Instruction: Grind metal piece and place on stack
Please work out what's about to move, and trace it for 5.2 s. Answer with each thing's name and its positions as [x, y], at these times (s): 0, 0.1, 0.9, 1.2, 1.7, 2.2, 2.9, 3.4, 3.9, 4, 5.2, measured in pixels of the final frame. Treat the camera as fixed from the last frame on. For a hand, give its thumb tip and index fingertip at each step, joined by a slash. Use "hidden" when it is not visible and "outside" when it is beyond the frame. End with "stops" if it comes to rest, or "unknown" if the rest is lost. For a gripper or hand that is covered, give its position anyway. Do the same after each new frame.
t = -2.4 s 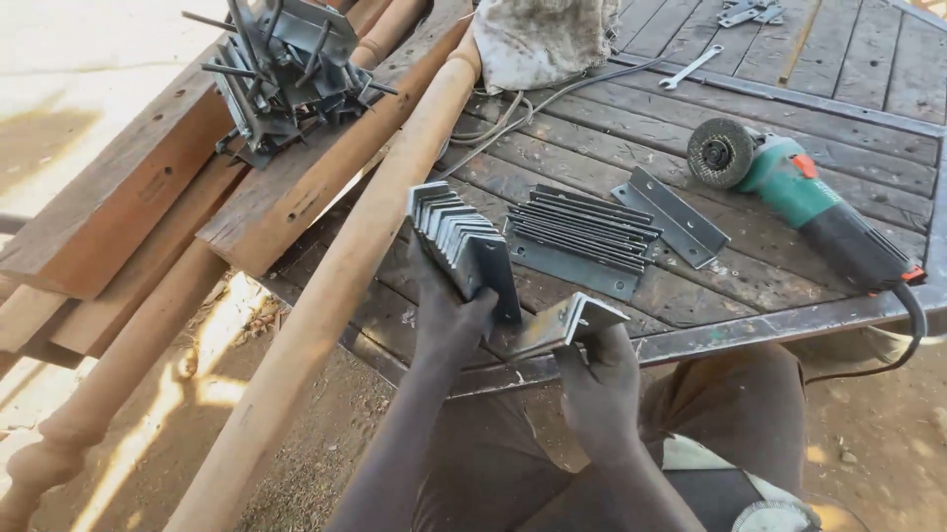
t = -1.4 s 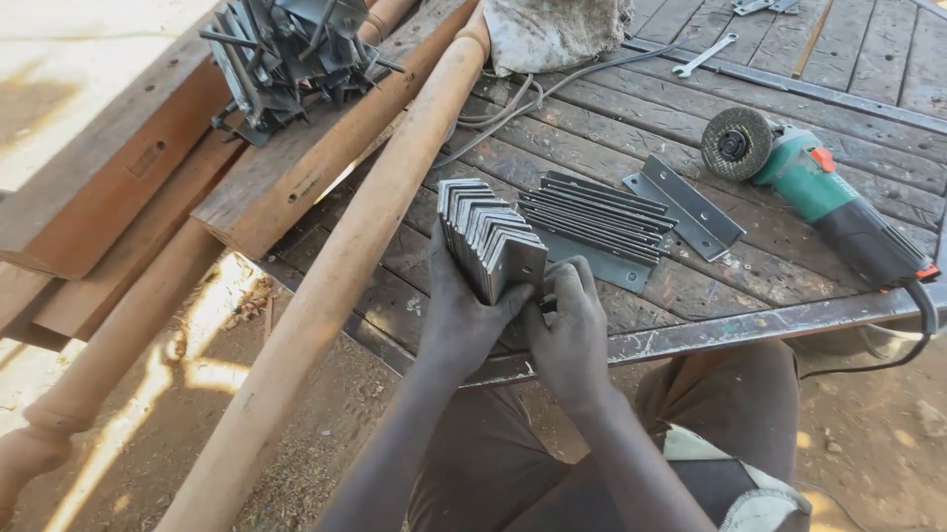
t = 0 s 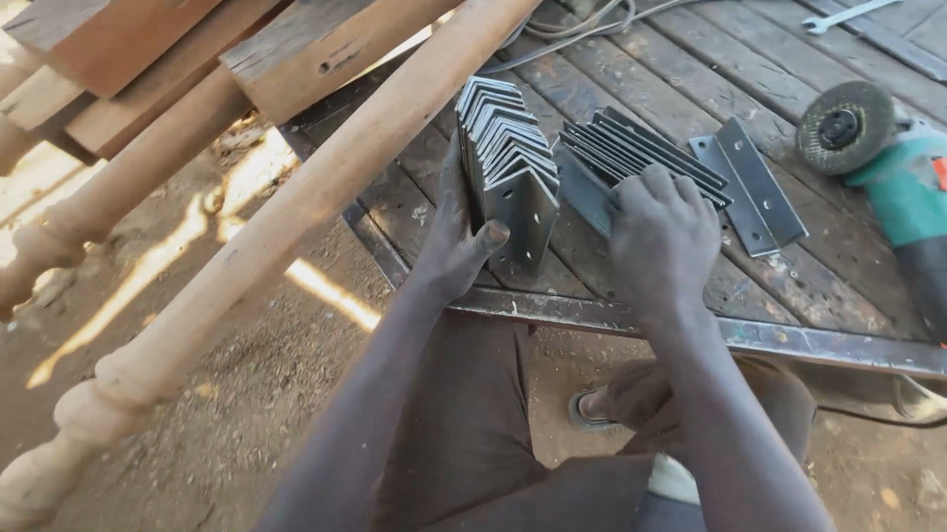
metal angle bracket: [595, 189] [606, 172] [512, 222] [528, 211] hidden hidden hidden hidden hidden hidden hidden
metal angle bracket: hidden hidden hidden [621, 215] [615, 190] [689, 192] [530, 212] hidden hidden hidden hidden
metal angle bracket: hidden hidden hidden hidden hidden hidden hidden [607, 188] [600, 176] [607, 171] [533, 230]
left hand: [512, 223]/[459, 120] [514, 225]/[459, 122] [443, 207]/[456, 113] [533, 239]/[457, 130] [540, 240]/[459, 128] [505, 237]/[445, 123] [529, 245]/[446, 128] [524, 236]/[447, 128] [526, 236]/[450, 129] [522, 235]/[448, 131] [479, 261]/[447, 129]
right hand: [614, 208]/[624, 206] [627, 194]/[640, 193] [500, 238]/[541, 262] [519, 245]/[551, 239] [633, 222]/[657, 217] [676, 214]/[674, 229] [522, 237]/[556, 246] [641, 208]/[657, 192] [611, 194]/[627, 189] [627, 189]/[643, 185] [525, 246]/[564, 270]

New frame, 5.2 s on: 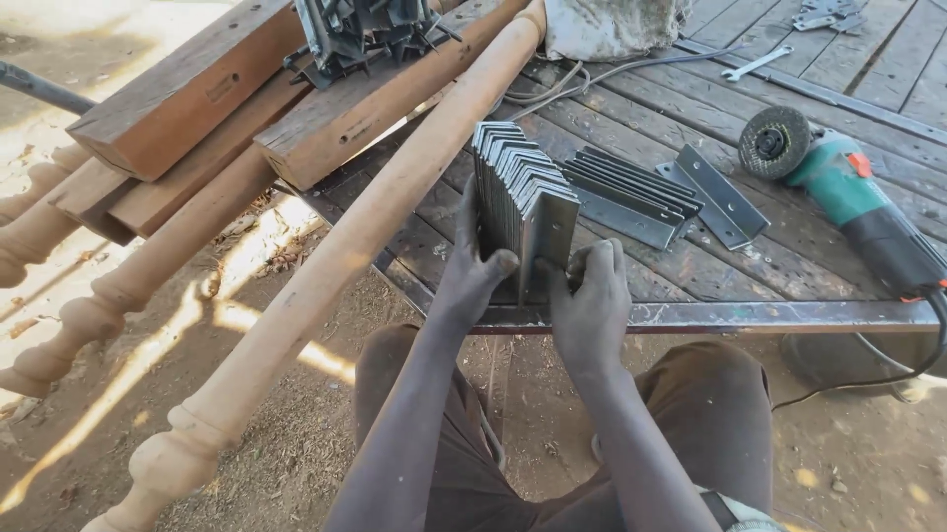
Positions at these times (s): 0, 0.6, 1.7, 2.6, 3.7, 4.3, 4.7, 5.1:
metal angle bracket: [621, 216] [612, 204] [693, 182] [551, 247] hidden hidden hidden hidden
metal angle bracket: hidden hidden hidden [621, 210] [605, 201] [605, 207] [598, 197] [658, 263]
left hand: [522, 256]/[469, 168] [550, 256]/[471, 171] [546, 257]/[470, 172] [521, 248]/[472, 166] [554, 271]/[472, 171] [556, 272]/[476, 171] [554, 269]/[473, 169] [543, 270]/[466, 173]
right hand: [543, 259]/[581, 274] [642, 221]/[652, 201] [674, 193]/[711, 161] [541, 263]/[584, 274] [630, 218]/[644, 208] [629, 224]/[650, 204] [604, 213]/[619, 213] [631, 275]/[642, 277]

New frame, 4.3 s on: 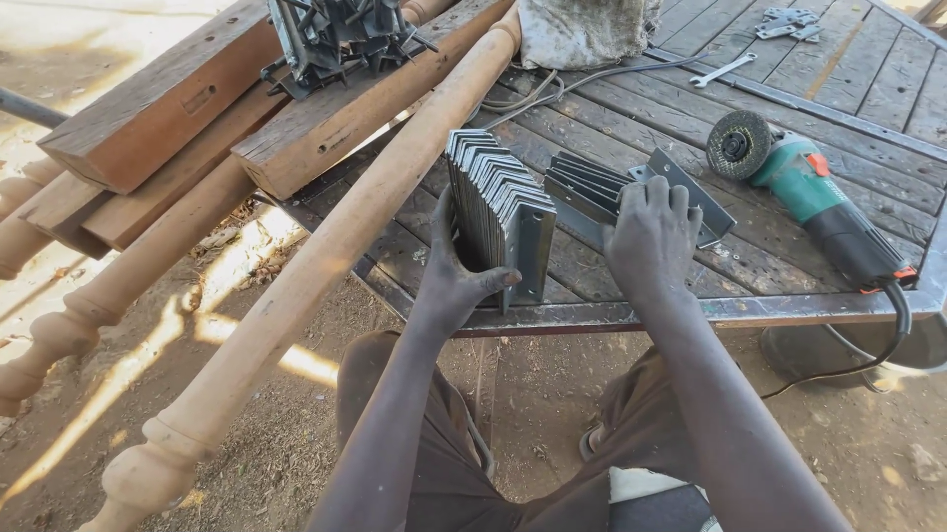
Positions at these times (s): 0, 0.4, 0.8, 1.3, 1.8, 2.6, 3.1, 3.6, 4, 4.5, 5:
metal angle bracket: [582, 211] [574, 202] [627, 264] [529, 244] hidden hidden hidden hidden hidden hidden hidden
metal angle bracket: hidden hidden hidden [594, 203] [588, 196] [584, 198] [657, 241] [644, 227] [567, 290] [541, 259] hidden
left hand: [531, 275]/[452, 179] [529, 273]/[449, 177] [518, 273]/[443, 181] [533, 293]/[444, 183] [530, 291]/[447, 182] [527, 294]/[447, 184] [527, 290]/[444, 182] [527, 290]/[447, 184] [507, 275]/[446, 185] [533, 307]/[441, 187] [535, 301]/[442, 182]
right hand: [606, 228]/[625, 208] [581, 218]/[596, 217] [603, 277]/[614, 278] [516, 265]/[551, 270] [616, 200]/[632, 180] [603, 208]/[614, 194] [657, 221]/[655, 223] [640, 224]/[645, 209] [543, 295]/[564, 287] [526, 267]/[557, 277] [608, 195]/[630, 170]

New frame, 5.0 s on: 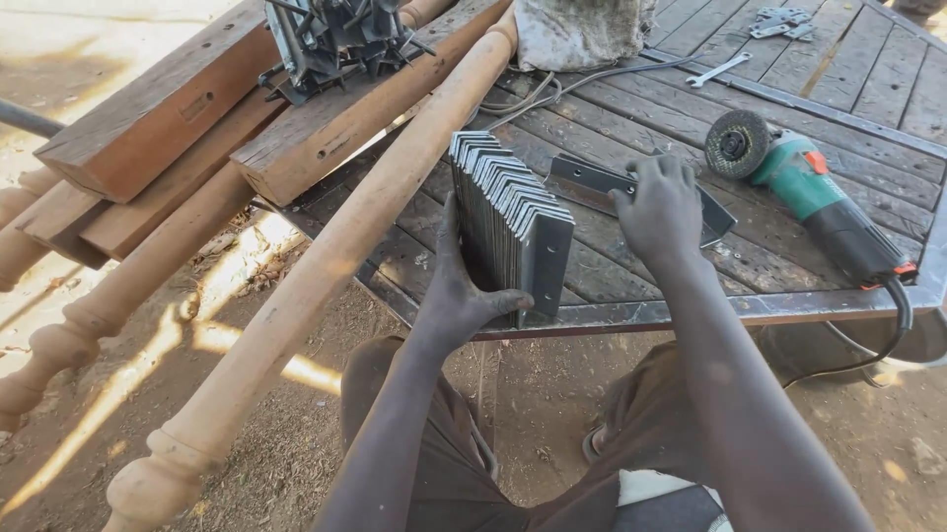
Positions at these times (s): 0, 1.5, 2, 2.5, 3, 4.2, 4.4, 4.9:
nested stack of metal angle brackets: [511, 222] [510, 222] [513, 219] [509, 218] [506, 219] [909, 3] [941, 28] [890, 76]
metal angle bracket: [595, 185] [554, 264] [565, 259] hidden hidden hidden hidden hidden
left hand: [541, 303]/[445, 186] [549, 318]/[451, 192] [550, 309]/[450, 188] [451, 226]/[448, 185] [445, 181]/[470, 171] [874, 5]/outside [917, 21]/outside [874, 84]/[865, 48]
right hand: [609, 195]/[631, 170] [537, 286]/[570, 296] [529, 286]/[578, 232] [481, 290]/[576, 243] [492, 275]/[555, 239] [864, 77]/[900, 35] [906, 82]/[939, 46] [876, 97]/[905, 82]

